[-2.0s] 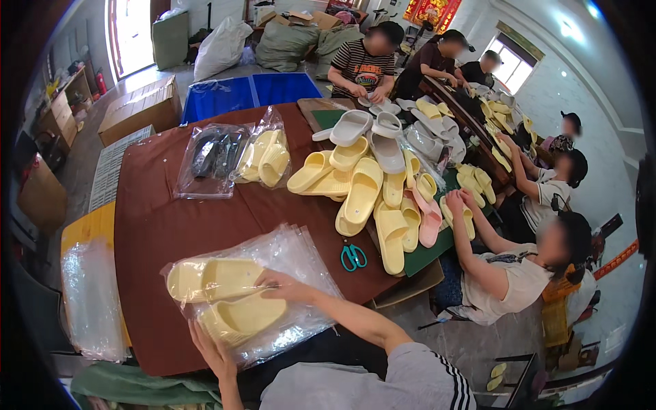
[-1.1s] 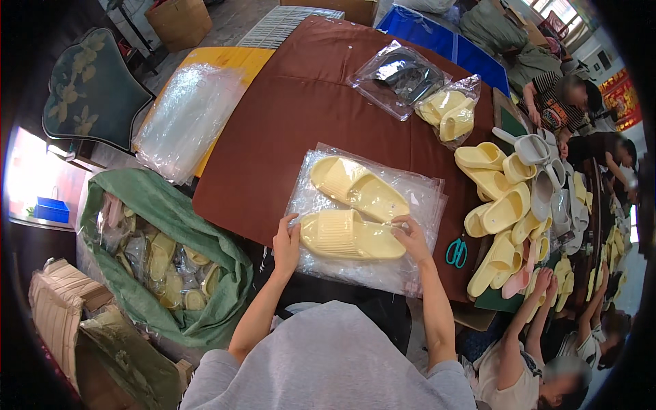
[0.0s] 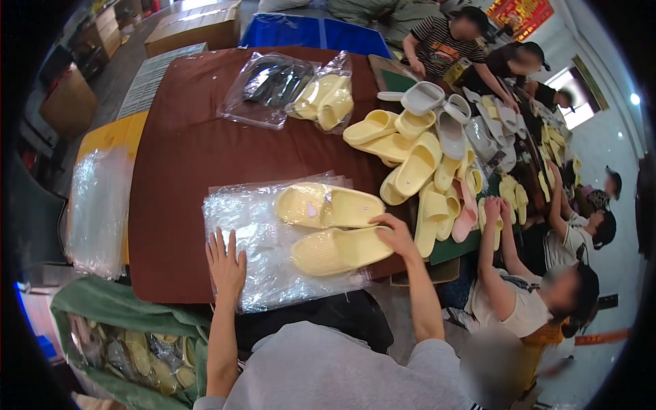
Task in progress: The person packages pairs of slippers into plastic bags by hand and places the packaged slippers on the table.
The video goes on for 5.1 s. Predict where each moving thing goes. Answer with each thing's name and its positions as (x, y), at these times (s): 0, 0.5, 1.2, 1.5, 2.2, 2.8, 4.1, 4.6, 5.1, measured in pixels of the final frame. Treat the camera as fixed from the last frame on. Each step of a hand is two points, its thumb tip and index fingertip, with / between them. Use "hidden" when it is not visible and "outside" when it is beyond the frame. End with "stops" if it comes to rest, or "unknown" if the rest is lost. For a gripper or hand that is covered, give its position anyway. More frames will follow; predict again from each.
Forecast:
pair of yellow slippers: (336, 228) (473, 187) (437, 132) (427, 130) stops
pair of pink slippers: (80, 330) (80, 330) (80, 330) (80, 330) (80, 330) (80, 330) (178, 345) (199, 355) (152, 344)
clear plastic bag: hidden hidden hidden hidden (81, 342) (81, 342) (173, 348) (197, 355) (146, 342)
green woven sack: (133, 348) (133, 348) (133, 348) (133, 348) (133, 348) (108, 373) (140, 346) stops
left hand: (242, 254)/(232, 232) (240, 254)/(230, 231) (247, 251)/(235, 228) (256, 254)/(242, 232) (178, 315)/(160, 314) (109, 307)/(112, 310) (176, 350)/(166, 350) (173, 318)/(173, 309) (159, 254)/(153, 239)
right hand: (378, 233)/(372, 222) (479, 218)/(484, 212) (413, 162)/(429, 146) (266, 263)/(253, 242) (295, 238)/(288, 216) (298, 240)/(291, 218) (296, 243)/(287, 221) (285, 254)/(276, 231) (283, 252)/(277, 228)

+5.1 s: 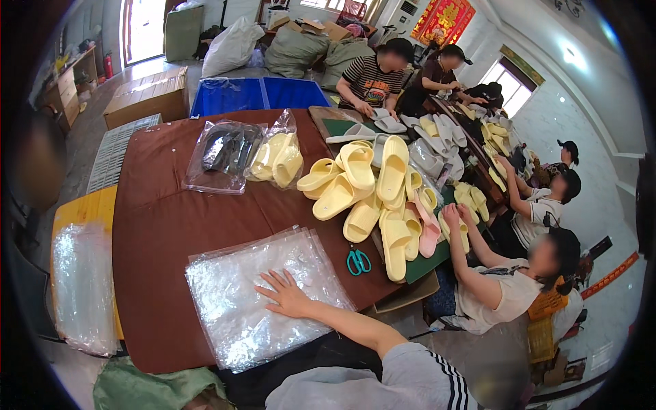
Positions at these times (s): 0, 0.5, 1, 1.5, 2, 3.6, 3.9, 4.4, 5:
pair of pink slippers: outside (102, 397) (219, 279) (249, 298) (250, 298) (263, 292) (272, 290) (283, 287) (346, 265)
clear plastic bag: outside (101, 397) (243, 278) (263, 297) (260, 295) (272, 288) (266, 295) stops
right hand: (268, 307)/(256, 287) (267, 304)/(257, 285) (310, 271)/(297, 250) (324, 270)/(318, 262) (298, 296)/(295, 278) (305, 289)/(300, 278) (313, 286)/(308, 277) (317, 278)/(310, 271) (382, 262)/(379, 254)

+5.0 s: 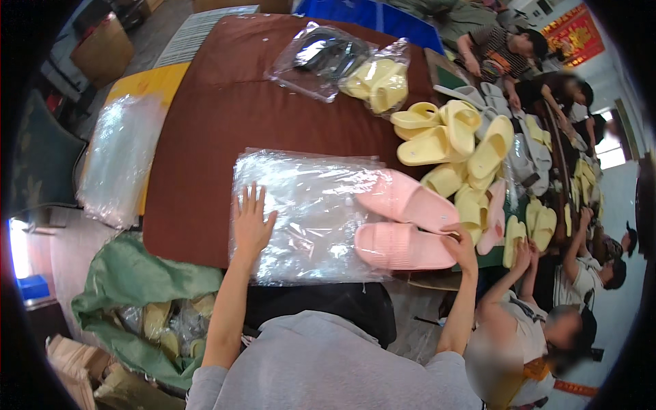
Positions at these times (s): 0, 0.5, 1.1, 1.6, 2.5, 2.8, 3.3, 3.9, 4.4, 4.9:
pair of pink slippers: (406, 223) (520, 151) (490, 118) stops
clear plastic bag: (310, 217) (304, 230) stops
pair of gray slippers: hidden hidden hidden hidden (139, 308) (133, 313) (95, 331) (219, 127) (238, 162) (238, 162)
clear plastic bag: hidden hidden hidden hidden hidden (132, 314) (98, 335) (206, 142) (204, 175) (204, 175)
bagged gray slippers: hidden hidden hidden hidden hidden (134, 311) (92, 311) (266, 83) (274, 89) (274, 89)
bagged yellow slippers: hidden hidden hidden (146, 329) (164, 307) (153, 312) (122, 317) (298, 139) (359, 144) (359, 144)
left hand: (274, 213)/(261, 188) (274, 213)/(268, 188) (279, 201)/(270, 176) (256, 268)/(245, 246) (141, 295)/(147, 302) (148, 328)/(146, 327) (132, 375)/(130, 368) (240, 185)/(227, 170) (176, 308)/(172, 308) (194, 277)/(172, 288)
right hand: (441, 239)/(442, 229) (516, 179)/(522, 175) (307, 212)/(303, 188) (317, 203)/(316, 179) unknown

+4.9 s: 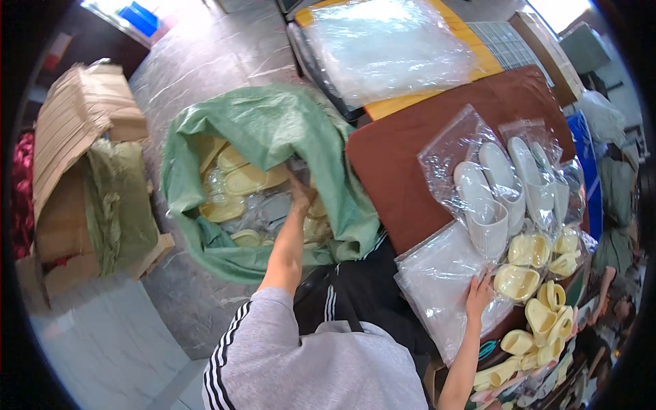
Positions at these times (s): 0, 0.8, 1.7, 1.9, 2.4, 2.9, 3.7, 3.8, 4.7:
pair of gray slippers: (490, 200) (490, 200) (490, 200) (490, 200) (499, 215) (496, 201) (480, 304) (480, 302) (471, 287)
clear plastic bag: (475, 182) (475, 182) (475, 182) (475, 182) (499, 201) (494, 190) (476, 304) (475, 300) (464, 279)
bagged yellow slippers: (523, 266) (523, 266) (523, 266) (521, 285) (501, 277) (518, 282) (530, 294) stops
pair of yellow slippers: hidden (261, 196) (593, 242) (578, 249) stops
clear plastic bag: hidden hidden (591, 236) (577, 244) stops
bagged yellow slippers: hidden hidden (529, 293) (512, 278) (529, 275) (535, 274) (548, 278) stops
bagged black slippers: (297, 169) (280, 177) (583, 174) (573, 216) stops
left hand: (321, 184)/(291, 166) (301, 192)/(294, 181) (566, 234)/(558, 207) (514, 260)/(512, 236) (472, 228)/(484, 213) (512, 201)/(509, 188) (520, 291)/(534, 300) (521, 281)/(540, 288) (448, 280)/(468, 262)
right hand: (476, 281)/(492, 270) (469, 277)/(487, 266) (487, 284)/(487, 278) (490, 296)/(491, 287) (524, 307)/(526, 299) (494, 289)/(506, 276) (511, 341)/(516, 330) (504, 341)/(510, 331) (459, 306)/(485, 299)

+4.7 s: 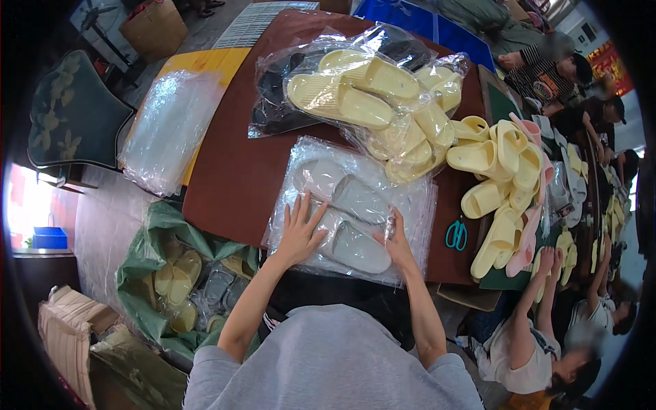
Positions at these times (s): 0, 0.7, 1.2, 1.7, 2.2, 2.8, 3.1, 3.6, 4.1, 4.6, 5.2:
pair of gray slippers: (343, 217) (370, 214) (522, 235) (537, 174) (532, 186) stops
bagged yellow slippers: (412, 164) (412, 164) (412, 164) (412, 164) (412, 164) (412, 164) (412, 164) (412, 164) (416, 140) (416, 148) (416, 148)
pair of yellow slippers: (354, 89) (354, 89) (354, 89) (354, 89) (349, 88) (371, 57) (345, 207) (350, 228) stops
clear plastic bag: (354, 87) (354, 87) (354, 87) (354, 87) (349, 85) (370, 53) (348, 205) (352, 233) stops
left hand: (326, 231)/(325, 204) (308, 210)/(304, 187) (306, 209)/(298, 185) (312, 217)/(306, 190) (336, 220)/(336, 193) (331, 208)/(332, 178) (326, 198)/(326, 175) (318, 198)/(325, 175) (323, 203)/(326, 179) (273, 182)/(280, 176) (305, 215)/(295, 186)
right hand: (371, 234)/(391, 205) (398, 239)/(397, 224) (514, 278)/(524, 270) (506, 183)/(526, 178) (328, 113)/(341, 95) (415, 98)/(425, 79) (332, 248)/(340, 233) (380, 190)/(385, 167) (406, 170)/(398, 155) (410, 190)/(407, 182) (389, 263)/(402, 226)

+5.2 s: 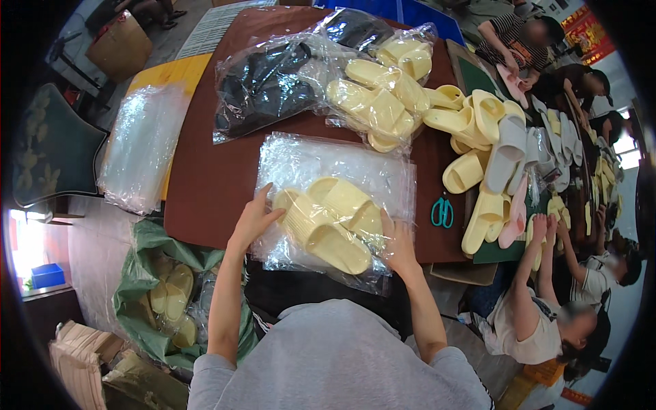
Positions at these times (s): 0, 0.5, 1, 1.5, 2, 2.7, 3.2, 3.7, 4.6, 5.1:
pair of yellow slippers: (330, 223) (325, 200) (324, 204) (331, 209) (466, 203) (509, 101) stops
clear plastic bag: (330, 228) (334, 208) (333, 206) (338, 205) (331, 205) (331, 205) (331, 205) (331, 205) hidden hidden
bagged yellow slippers: (377, 98) (377, 98) (377, 98) (377, 98) (377, 98) (377, 98) (372, 85) (380, 143) (327, 205) (327, 204)
left hand: (281, 213)/(269, 185) (277, 218)/(256, 192) (275, 217)/(257, 191) (287, 198)/(280, 176) (290, 202)/(286, 177) (288, 204)/(285, 180) (344, 208)/(346, 177) (341, 187)/(341, 168) (222, 180)/(268, 166) (279, 202)/(261, 172)
right hand: (375, 250)/(383, 211) (362, 220)/(370, 181) (362, 226)/(360, 197) (369, 221)/(367, 198) (488, 240)/(499, 226) (414, 136)/(429, 117) (411, 95)/(411, 93) (371, 219)/(361, 192) (428, 150)/(419, 155) (394, 206)/(371, 212)

